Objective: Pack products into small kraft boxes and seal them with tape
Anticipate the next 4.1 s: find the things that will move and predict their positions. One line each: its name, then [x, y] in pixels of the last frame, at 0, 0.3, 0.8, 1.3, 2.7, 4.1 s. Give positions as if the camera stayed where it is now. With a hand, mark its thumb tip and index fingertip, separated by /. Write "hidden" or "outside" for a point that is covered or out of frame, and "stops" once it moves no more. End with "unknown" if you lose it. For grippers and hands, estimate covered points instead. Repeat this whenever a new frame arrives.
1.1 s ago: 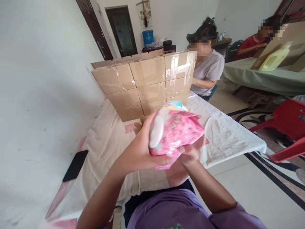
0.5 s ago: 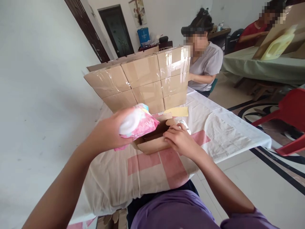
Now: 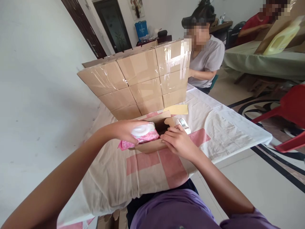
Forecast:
pink wipes pack with white lid: [140, 135] [146, 135] [159, 137] [154, 134] [150, 130] [152, 132]
small kraft box: [152, 136] [153, 136] [151, 132] [151, 135] [148, 131] [148, 131]
left hand: [137, 140]/[151, 122] [145, 139]/[158, 129] [158, 140]/[164, 138] [149, 137]/[156, 134] [136, 143]/[131, 129] [193, 143]/[194, 128]
right hand: [164, 139]/[162, 141] [162, 142]/[159, 143] [160, 146]/[156, 148] [169, 141]/[167, 132] [168, 124]/[165, 111] [185, 126]/[187, 127]

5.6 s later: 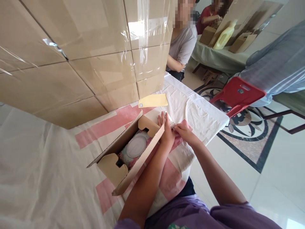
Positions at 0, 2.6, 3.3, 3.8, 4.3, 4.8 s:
small kraft box: [129, 155] [129, 155] [139, 150] [131, 154] [131, 153] [131, 151]
strip of clear tape: [173, 128] [185, 134] [171, 142] [131, 147] [133, 146] [131, 144]
left hand: [172, 127]/[166, 113] [125, 192]/[113, 180] [120, 168]/[117, 150] [138, 163]/[130, 149] stops
right hand: [173, 127]/[176, 132] [188, 131]/[187, 137] [175, 146]/[176, 148] [129, 154]/[134, 150] [129, 150]/[134, 150] [135, 146]/[134, 148]

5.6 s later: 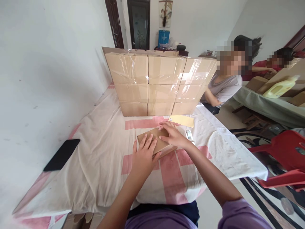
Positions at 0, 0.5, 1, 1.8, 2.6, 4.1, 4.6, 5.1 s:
left hand: [159, 150]/[157, 139] [159, 150]/[157, 139] [159, 150]/[156, 138] [159, 150]/[157, 139] [158, 151]/[157, 139] [135, 149]/[139, 141] [135, 150]/[138, 143] [135, 150]/[139, 145]
right hand: [160, 136]/[159, 132] [160, 139]/[160, 138] [160, 138]/[162, 136] [161, 134]/[161, 132] [164, 149]/[159, 140] unknown

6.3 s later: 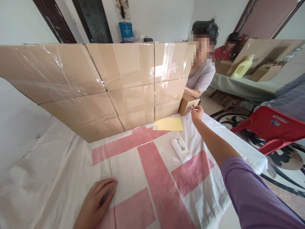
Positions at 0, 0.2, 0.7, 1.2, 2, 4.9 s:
small white label sticker: [192, 107] [182, 113] [170, 123] [193, 107] stops
right hand: [192, 108]/[193, 108] [182, 112]/[184, 112] [169, 118]/[171, 120] [194, 107]/[197, 106] [188, 109]/[191, 114] [34, 133]/[50, 116]

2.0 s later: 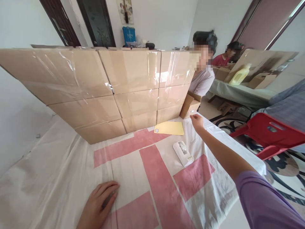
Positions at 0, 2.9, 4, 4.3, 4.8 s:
small kraft box: hidden [31, 120] [135, 188] [138, 203] [147, 189]
small white label sticker: hidden [17, 135] hidden hidden outside
right hand: [190, 113]/[192, 118] [37, 133]/[54, 117] outside [186, 192]/[175, 167] [177, 176]/[166, 163]

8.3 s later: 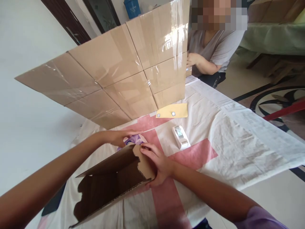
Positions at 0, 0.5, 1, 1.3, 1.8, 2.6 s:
small kraft box: [114, 183] [116, 181] [118, 181] [120, 183] [122, 183] [119, 191]
purple soft pack: [134, 140] [112, 136] [77, 153] [101, 167] [104, 170] [104, 182]
left hand: [132, 148]/[143, 135] [108, 141]/[100, 120] [51, 166]/[58, 137] [91, 183]/[100, 174] [106, 187]/[122, 175] [102, 202]/[107, 167]
right hand: [146, 192]/[140, 149] [148, 190]/[141, 146] [147, 188]/[140, 147] [146, 187]/[140, 147] [145, 188]/[139, 148] [144, 194]/[134, 152]

